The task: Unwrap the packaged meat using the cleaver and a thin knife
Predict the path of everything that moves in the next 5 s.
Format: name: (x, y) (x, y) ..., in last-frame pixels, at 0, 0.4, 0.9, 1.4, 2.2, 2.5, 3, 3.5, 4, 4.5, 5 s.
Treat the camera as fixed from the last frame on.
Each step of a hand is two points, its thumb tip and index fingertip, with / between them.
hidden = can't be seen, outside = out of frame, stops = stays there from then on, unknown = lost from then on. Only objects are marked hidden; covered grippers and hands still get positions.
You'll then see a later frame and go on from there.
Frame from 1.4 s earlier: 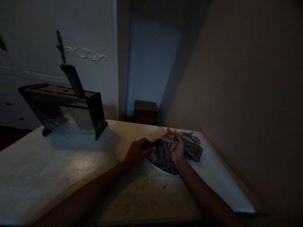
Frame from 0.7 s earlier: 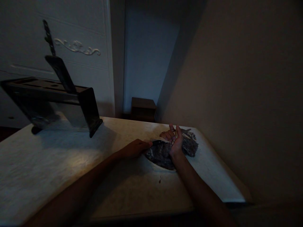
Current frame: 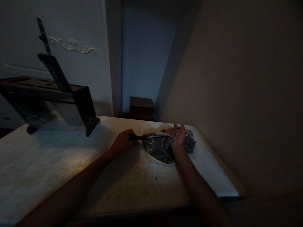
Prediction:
black-handled honing steel: (151, 136) (148, 133) (151, 130) (155, 126) (154, 128) (153, 129) (153, 129) (154, 128) (153, 127) (149, 121) (146, 120)
left hand: (139, 142)/(135, 139) (132, 134)/(132, 131) (135, 133)/(133, 132) (136, 131)/(135, 133) (142, 137)/(142, 141) (143, 139)/(142, 142) (143, 140)/(139, 140) (140, 139)/(141, 136) (136, 141)/(140, 134) (137, 135)/(138, 133) (142, 133)/(144, 138)
right hand: (183, 122)/(176, 126) (182, 123)/(177, 127) (178, 122)/(172, 124) (151, 137)/(149, 137) (145, 144)/(145, 140) (144, 143)/(144, 142) (144, 143)/(143, 140) (144, 141)/(144, 140) (144, 142)/(144, 136) (145, 140)/(146, 139) (159, 127)/(146, 133)

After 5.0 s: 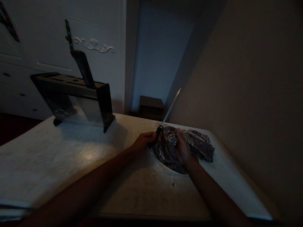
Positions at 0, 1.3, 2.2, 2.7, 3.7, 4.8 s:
black-handled honing steel: (164, 120) (166, 118) (163, 119) (174, 127) (159, 117) (163, 120)
left hand: (159, 134)/(160, 139) (162, 141)/(162, 138) (160, 140)/(161, 135) (156, 139)/(158, 136) (159, 134)/(161, 136) (161, 142)/(155, 140)
right hand: (177, 129)/(162, 134) (165, 137)/(164, 137) (163, 139)/(160, 137) (161, 141)/(156, 138) (167, 135)/(165, 133) (164, 142)/(159, 138)

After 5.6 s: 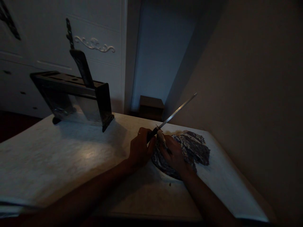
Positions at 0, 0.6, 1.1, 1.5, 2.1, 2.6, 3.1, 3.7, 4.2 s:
black-handled honing steel: (168, 120) (171, 123) (158, 116) (165, 119) (171, 127) (172, 126) (175, 125) (180, 124) (183, 127)
left hand: (153, 137)/(151, 135) (153, 140)/(157, 138) (150, 136)/(149, 132) (154, 139)/(154, 137) (155, 142)/(158, 136) (166, 151)/(160, 128) (159, 141)/(156, 129) (170, 159)/(167, 143) (164, 147)/(161, 142)
right hand: (160, 145)/(155, 137) (161, 144)/(156, 139) (166, 135)/(167, 134) (167, 132)/(165, 134) (155, 147)/(155, 142) (159, 140)/(159, 141) unknown

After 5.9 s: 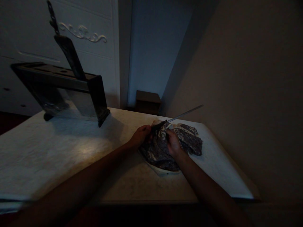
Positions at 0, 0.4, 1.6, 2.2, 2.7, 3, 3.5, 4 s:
black-handled honing steel: (173, 119) (175, 116) (167, 123) (156, 119) (145, 114) (140, 114) (124, 112) outside
dark patterned cloth: (170, 146) (170, 147) hidden (172, 145) (175, 144) (177, 144) (180, 144) (182, 144)
left hand: (154, 125)/(151, 132) (153, 124)/(151, 134) (150, 123)/(147, 122) (138, 112)/(136, 111) (121, 101)/(122, 105) (119, 101)/(119, 102) (91, 93)/(92, 96) unknown

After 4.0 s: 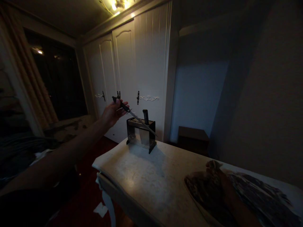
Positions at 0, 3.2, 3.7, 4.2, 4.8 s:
black-handled honing steel: (134, 115) (137, 103) (140, 109) (141, 115) (140, 117)
dark patterned cloth: (237, 199) hidden (228, 191) stops
left hand: (120, 99)/(121, 102) (137, 89)/(135, 88) (142, 100)/(140, 98) (142, 108)/(141, 107) (142, 112)/(141, 112)

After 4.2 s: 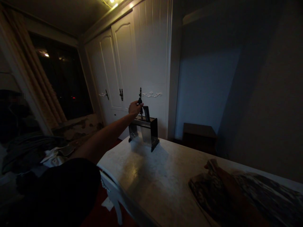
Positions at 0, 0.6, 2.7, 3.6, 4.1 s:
dark patterned cloth: (241, 195) (243, 197) (243, 199) (234, 198) (232, 196)
left hand: (143, 104)/(142, 103) (143, 109)/(143, 109) (204, 167)/(202, 159) (195, 160)/(193, 165) (195, 158)/(194, 165)
right hand: (213, 163)/(206, 168) (212, 162)/(206, 168) (201, 170)/(200, 170) (199, 168)/(202, 173) (202, 165)/(205, 170)

